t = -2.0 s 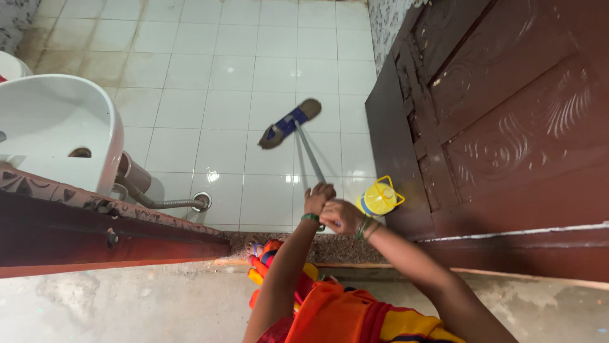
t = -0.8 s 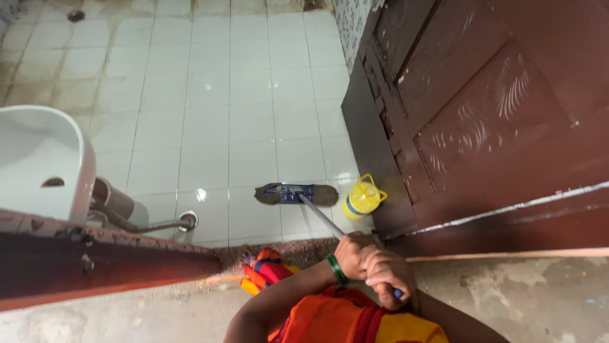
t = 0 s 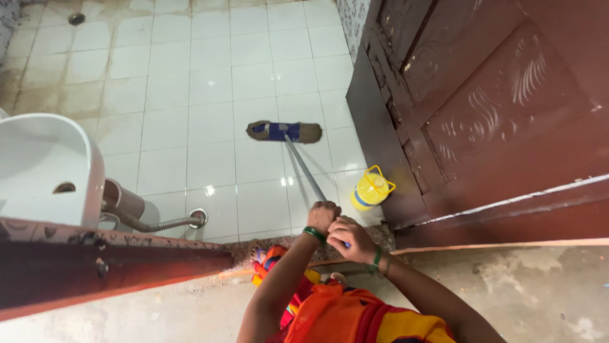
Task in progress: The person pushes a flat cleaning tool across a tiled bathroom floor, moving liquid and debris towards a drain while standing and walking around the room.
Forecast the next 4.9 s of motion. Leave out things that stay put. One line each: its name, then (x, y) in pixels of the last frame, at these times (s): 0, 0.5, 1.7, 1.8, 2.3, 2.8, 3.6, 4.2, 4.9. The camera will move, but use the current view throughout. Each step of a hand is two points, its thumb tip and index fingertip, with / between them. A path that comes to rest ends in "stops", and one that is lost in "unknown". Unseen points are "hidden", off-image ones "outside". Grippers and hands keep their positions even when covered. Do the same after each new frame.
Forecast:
flat mop with blue head and grey handle: (285, 134) (303, 240) (276, 98) (285, 106) (312, 194) (311, 236) (233, 106) (191, 109) (151, 84)
left hand: (339, 216)/(337, 215) (406, 282)/(393, 271) (306, 160)/(305, 156) (316, 173)/(315, 170) (397, 261)/(385, 251) (417, 294)/(406, 281) (294, 171)/(287, 172) (291, 164)/(288, 158) (234, 140)/(233, 138)
right hand: (329, 241)/(331, 239) (402, 307)/(391, 296) (283, 163)/(292, 170) (293, 171)/(302, 179) (391, 264)/(384, 268) (418, 322)/(411, 319) (264, 177)/(270, 182) (269, 134)/(267, 145) (223, 153)/(225, 151)

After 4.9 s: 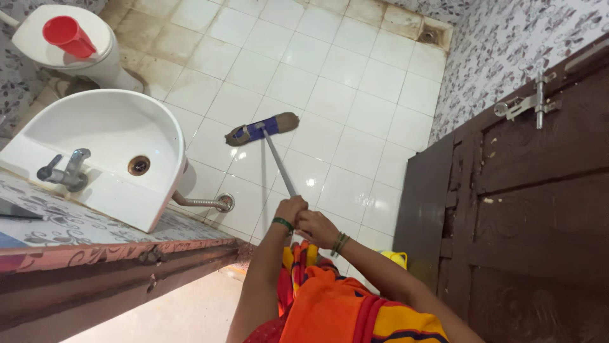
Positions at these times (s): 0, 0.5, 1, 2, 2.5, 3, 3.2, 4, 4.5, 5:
flat mop with blue head and grey handle: (264, 131) (247, 122) (235, 56) (314, 159) (328, 94) (344, 57) (350, 83) (420, 157) (451, 101) (433, 123)
left hand: (308, 211)/(307, 208) (314, 203)/(311, 198) (275, 121)/(274, 123) (355, 240)/(355, 235) (341, 172)/(345, 167) (354, 129)/(359, 121) (356, 166)/(360, 159) (401, 240)/(406, 232) (414, 163)/(421, 157) (394, 210)/(397, 203)
right hand: (297, 233)/(298, 230) (306, 195)/(306, 200) (263, 130)/(267, 129) (347, 247)/(348, 251) (324, 177)/(329, 178) (344, 134)/(345, 134) (347, 171)/(346, 172) (405, 240)/(401, 236) (405, 160)/(406, 160) (387, 211)/(388, 206)

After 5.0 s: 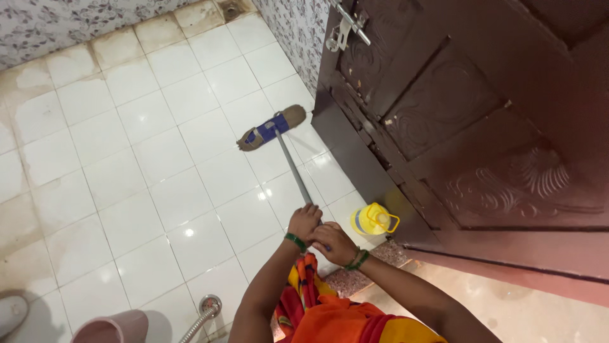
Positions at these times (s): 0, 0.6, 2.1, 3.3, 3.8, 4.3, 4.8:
flat mop with blue head and grey handle: (274, 129) (341, 312) outside outside outside outside outside
left hand: (321, 222)/(319, 213) outside outside outside outside outside outside
right hand: (313, 244)/(310, 239) outside outside outside outside outside outside

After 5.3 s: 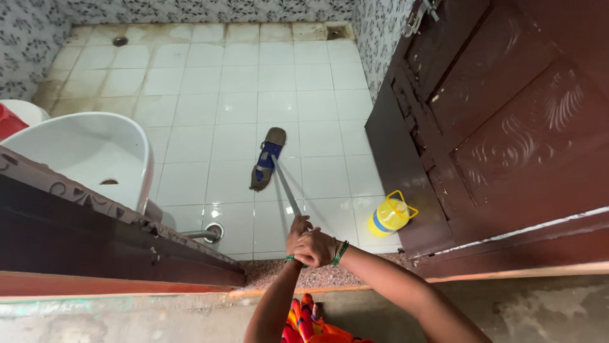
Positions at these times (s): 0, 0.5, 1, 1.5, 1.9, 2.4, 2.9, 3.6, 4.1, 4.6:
flat mop with blue head and grey handle: (271, 158) (323, 212) (378, 282) (344, 175) (337, 132) (346, 199) (381, 276) (335, 130) (367, 168) (380, 249)
left hand: (322, 224)/(312, 223) (365, 288)/(358, 288) outside (389, 265)/(387, 259) (363, 217)/(370, 212) (395, 315)/(398, 309) outside (367, 192)/(362, 182) (391, 244)/(390, 241) outside/(454, 342)
right hand: (301, 257)/(305, 255) (349, 327)/(350, 326) outside (383, 277)/(383, 277) (352, 227)/(352, 223) outside/(400, 341) outside (341, 211)/(346, 215) (388, 246)/(388, 252) outside

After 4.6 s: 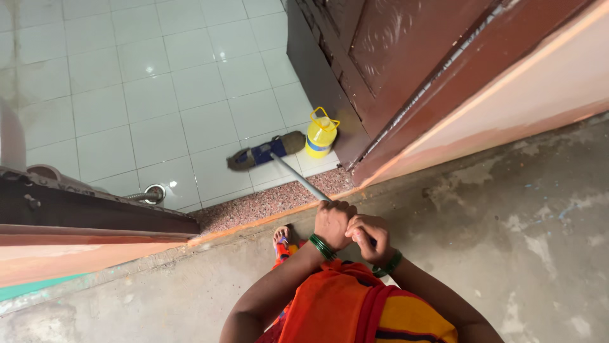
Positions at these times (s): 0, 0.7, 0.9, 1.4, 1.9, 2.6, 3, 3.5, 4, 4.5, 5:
flat mop with blue head and grey handle: (269, 152) (231, 96) (219, 70) (216, 110) (217, 201) (147, 108) (153, 117) (196, 164) (164, 136) (108, 76) (155, 107)
left hand: (358, 225)/(352, 218) (309, 158)/(304, 155) (278, 135)/(277, 133) (292, 209)/(291, 206) (330, 259)/(322, 252) (217, 174)/(218, 174) (242, 193)/(243, 192) (323, 180)/(316, 177) (282, 170)/(272, 163) (194, 123)/(193, 123) (249, 155)/(242, 161)
right hand: (356, 227)/(351, 234) (299, 147)/(295, 155) (264, 136)/(264, 138) (279, 225)/(279, 221) (314, 271)/(314, 271) (200, 198)/(204, 197) (234, 215)/(234, 211) (316, 170)/(311, 176) (252, 156)/(250, 161) (180, 141)/(186, 140) (221, 171)/(223, 171)

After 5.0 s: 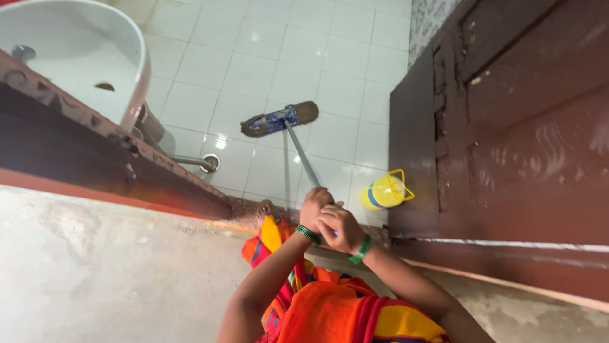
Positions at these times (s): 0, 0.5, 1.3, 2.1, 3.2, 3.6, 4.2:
flat mop with blue head and grey handle: (283, 120) (336, 184) (339, 80) (346, 193) (311, 105) (333, 188) (354, 114)
left hand: (342, 204)/(331, 205) (412, 280)/(404, 267) (365, 166)/(365, 165) (431, 304)/(431, 289) (348, 200)/(345, 199) (431, 283)/(416, 267) (384, 214)/(375, 208)
right hand: (318, 222)/(319, 221) (417, 296)/(402, 289) (342, 182)/(344, 182) (465, 337)/(443, 324) (331, 215)/(333, 220) (433, 289)/(419, 288) (370, 205)/(365, 205)

